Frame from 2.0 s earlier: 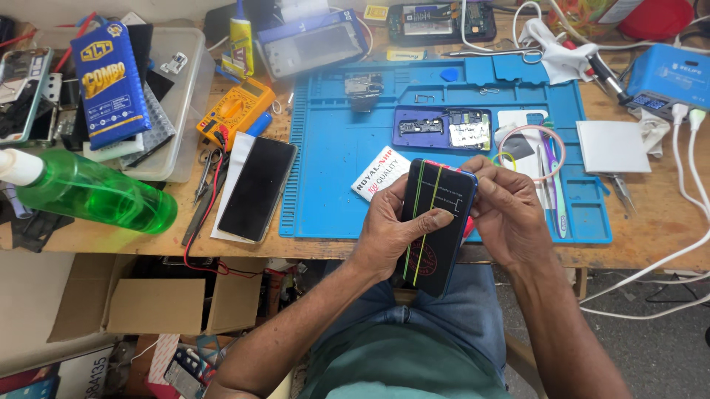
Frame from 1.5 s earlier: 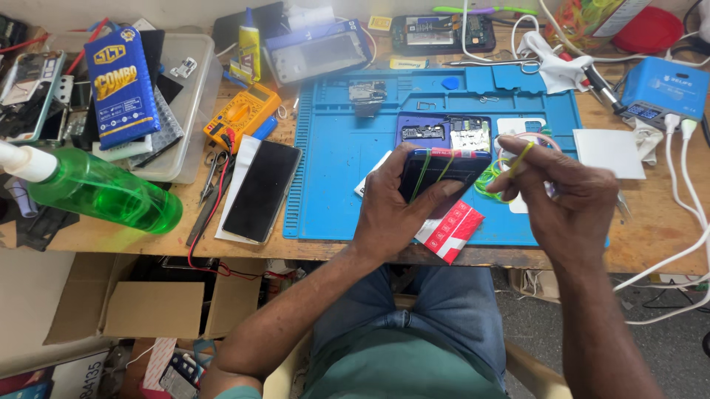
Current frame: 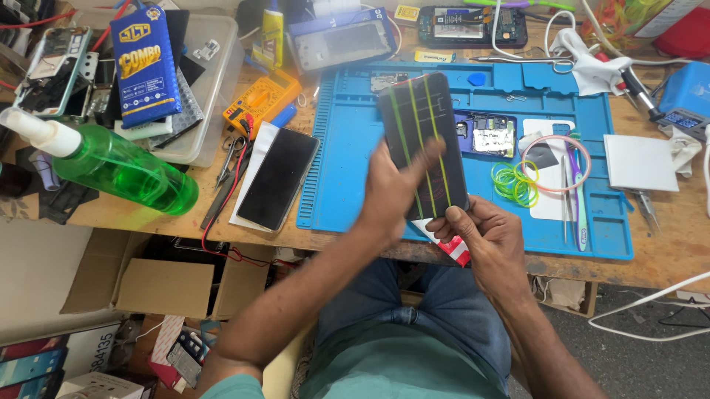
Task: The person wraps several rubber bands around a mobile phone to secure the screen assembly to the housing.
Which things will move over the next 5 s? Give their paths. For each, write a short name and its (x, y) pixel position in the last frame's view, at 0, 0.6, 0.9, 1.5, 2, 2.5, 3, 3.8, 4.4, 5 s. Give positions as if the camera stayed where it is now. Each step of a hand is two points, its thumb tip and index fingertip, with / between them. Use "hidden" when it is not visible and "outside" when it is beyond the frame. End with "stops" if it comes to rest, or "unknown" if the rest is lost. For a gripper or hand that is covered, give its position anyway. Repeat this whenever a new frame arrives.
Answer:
blue phone with black screen: (423, 146) (338, 80) (358, 103) (440, 195) (449, 224) (425, 195) (387, 167) (451, 170) (450, 177) (423, 198)
yellow rubber band: (440, 172) (437, 252) (485, 266) (452, 256) (492, 228) (434, 198) (408, 162) hidden hidden hidden
yellow rubber band: hidden hidden hidden hidden hidden hidden (528, 169) (511, 144) (475, 176) (463, 175)
left hand: (438, 144)/(431, 127) (357, 84)/(352, 73) (351, 113)/(365, 110) (438, 224)/(429, 192) (435, 243)/(429, 223) (426, 214)/(440, 183) (349, 159)/(405, 143) (431, 178)/(444, 153) (436, 187)/(478, 156) (439, 184)/(447, 150)
right hand: (449, 208)/(436, 206) (462, 342)/(468, 336) (576, 318)/(529, 298) (588, 227)/(460, 206) (608, 208)/(486, 201) (561, 166)/(559, 149) (534, 168)/(536, 160) (515, 171)/(520, 166) (490, 188)/(489, 175) (476, 205)/(467, 212)

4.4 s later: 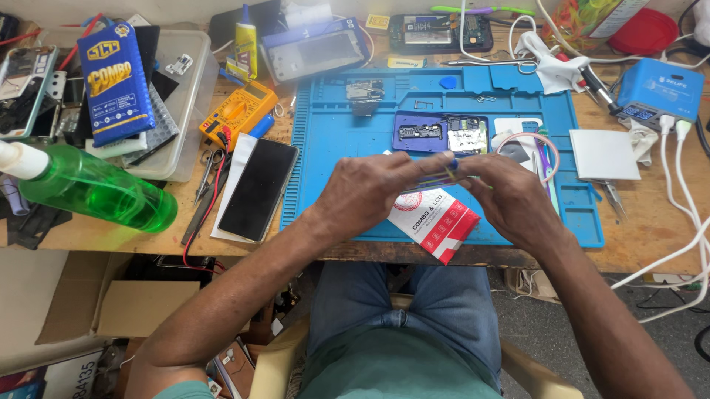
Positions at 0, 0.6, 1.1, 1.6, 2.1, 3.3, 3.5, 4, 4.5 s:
blue phone with black screen: (427, 174) (402, 196) (371, 182) (378, 184) (423, 236) (436, 237) (433, 222) (377, 195) (423, 224)
yellow rubber band: (451, 173) (441, 172) (432, 195) (502, 243) (445, 229) (455, 231) (440, 224) (430, 243) (448, 242)
left hand: (414, 185)/(451, 152) (417, 182)/(423, 149) (400, 163)/(401, 149) (395, 185)/(392, 157) (427, 239)/(427, 220) (426, 245)/(432, 220) (430, 240)/(417, 216) (401, 200)/(402, 176) (432, 239)/(435, 201)
right hand: (467, 183)/(464, 171) (454, 201)/(447, 208) (463, 254)/(470, 250) (641, 313)/(578, 282) (478, 295)/(440, 215) (563, 252)/(452, 222) (470, 291)/(435, 227) (441, 307)/(444, 295) (580, 281)/(483, 251)

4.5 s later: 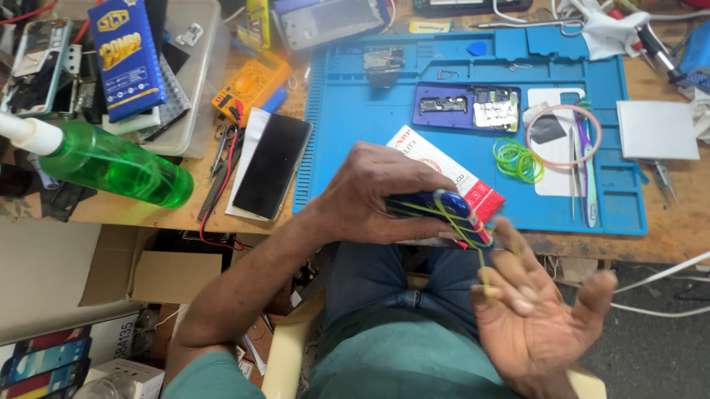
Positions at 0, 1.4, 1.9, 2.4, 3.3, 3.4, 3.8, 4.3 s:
blue phone with black screen: (438, 215) (431, 211) (447, 196) (394, 155) (405, 143) (410, 146) (455, 177) (451, 179)
yellow rubber band: (466, 231) (454, 160) (459, 142) (377, 107) (361, 112) (363, 116) hidden hidden
green rubber band: hidden hidden hidden (519, 151) (477, 164) (475, 164) (468, 163) (485, 164)
left hand: (448, 232)/(453, 190) (425, 152)/(485, 185) (429, 175)/(450, 154) (373, 142)/(390, 123) (383, 148)/(389, 133) (388, 152)/(389, 136) (435, 181)/(449, 150) (440, 177)/(457, 159)
right hand: (613, 279)/(504, 242) (466, 169)/(467, 153) (499, 156)/(514, 138) (522, 148)/(524, 137) (483, 170)/(481, 151) (459, 179)/(455, 165) (466, 191)/(467, 170) (497, 173)/(496, 164)

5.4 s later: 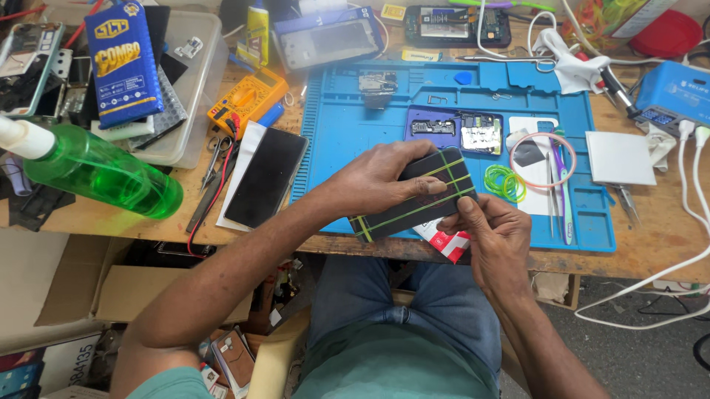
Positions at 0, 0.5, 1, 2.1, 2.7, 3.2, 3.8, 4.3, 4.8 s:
blue phone with black screen: (414, 197) (356, 141) (443, 217) (426, 208) (409, 211) (386, 200) (447, 280) (419, 232) (428, 232)
yellow rubber band: (365, 228) (321, 194) hidden hidden (352, 243) (342, 243) (358, 261) (370, 274) (396, 281)
green rubber band: (451, 177) (486, 236) (471, 246) (477, 265) (435, 219) (434, 248) (454, 280) (453, 210) (448, 194)
left hand: (443, 188)/(436, 168) (367, 121)/(374, 113) (441, 231)/(435, 209) (431, 222)/(426, 197) (436, 217)/(425, 198) (400, 202)/(401, 185) (422, 276)/(430, 262) (444, 221)/(453, 173) (443, 201)/(441, 163)
right hand: (463, 201)/(452, 204) (585, 320)/(553, 316) (635, 263)/(482, 219) (610, 308)/(532, 280) (434, 317)/(449, 272) (495, 334)/(478, 325) (576, 280)/(447, 270) (479, 252)/(489, 218) (477, 219)/(491, 183)

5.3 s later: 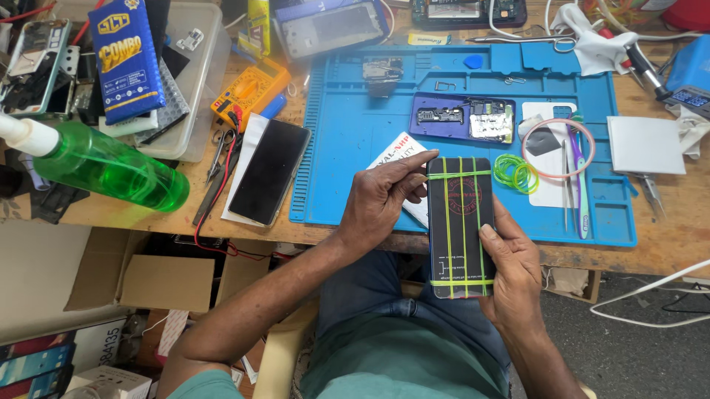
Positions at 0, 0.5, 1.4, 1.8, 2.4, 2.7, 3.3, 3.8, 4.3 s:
blue phone with black screen: (460, 227) (431, 207) (487, 213) (479, 218) (469, 239) (461, 249) (448, 249) (463, 185) (459, 185)
yellow rubber band: (461, 283) (428, 261) (422, 225) (419, 237) (411, 259) (404, 263) hidden hidden hidden
green rubber band: (459, 174) (434, 155) (532, 216) (515, 216) (506, 232) (499, 245) (488, 253) (492, 183) hidden
yellow rubber band: hidden hidden (544, 167) (507, 181) (512, 190) (515, 195) (520, 204) (533, 173) (477, 180)
left hand: (424, 181)/(435, 153) (425, 201)/(431, 175) (476, 205)/(503, 184) (460, 215)/(485, 188) (452, 229)/(475, 211) (449, 238)/(469, 220) (443, 247)/(459, 224) (437, 185)/(459, 168) (442, 185)/(473, 162)
right hand: (487, 230)/(480, 192) (492, 204)/(483, 174) (553, 174)/(549, 170) (546, 172)/(536, 176) (473, 234)/(476, 198) (473, 234)/(470, 205) (520, 215)/(523, 203) (540, 171)/(541, 156) (483, 185)/(479, 171)

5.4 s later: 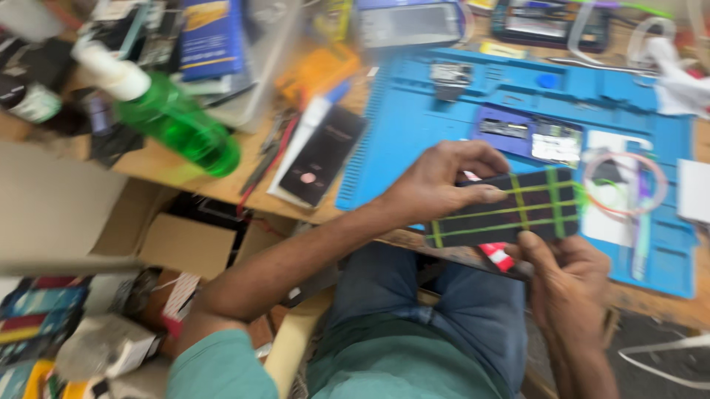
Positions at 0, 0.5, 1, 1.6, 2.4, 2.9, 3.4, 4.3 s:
blue phone with black screen: (501, 208) (490, 169) (458, 122) (515, 223) (484, 164) (512, 227) (468, 177) (519, 262)
yellow rubber band: (436, 233) (426, 204) (420, 179) hidden hidden hidden (405, 207) hidden
green rubber band: (555, 203) (538, 155) (482, 85) (544, 227) (495, 146) (544, 230) (505, 168) hidden
yellow rubber band: (519, 204) (505, 205) (565, 273) (498, 226) (543, 275) (504, 227) (479, 250) hidden
left hand: (504, 198)/(510, 172) (512, 182)/(510, 167) (460, 128)/(468, 106) (500, 232)/(495, 207) (486, 181)/(489, 149) (503, 238)/(512, 207) (473, 189)/(482, 157) (489, 265)/(498, 245)
right hand: (528, 234)/(523, 236) (505, 268)/(515, 252) (671, 376)/(638, 356) (496, 340)/(486, 260) (695, 382)/(622, 319) (495, 340)/(487, 263) (477, 321)/(487, 312) (512, 314)/(495, 270)

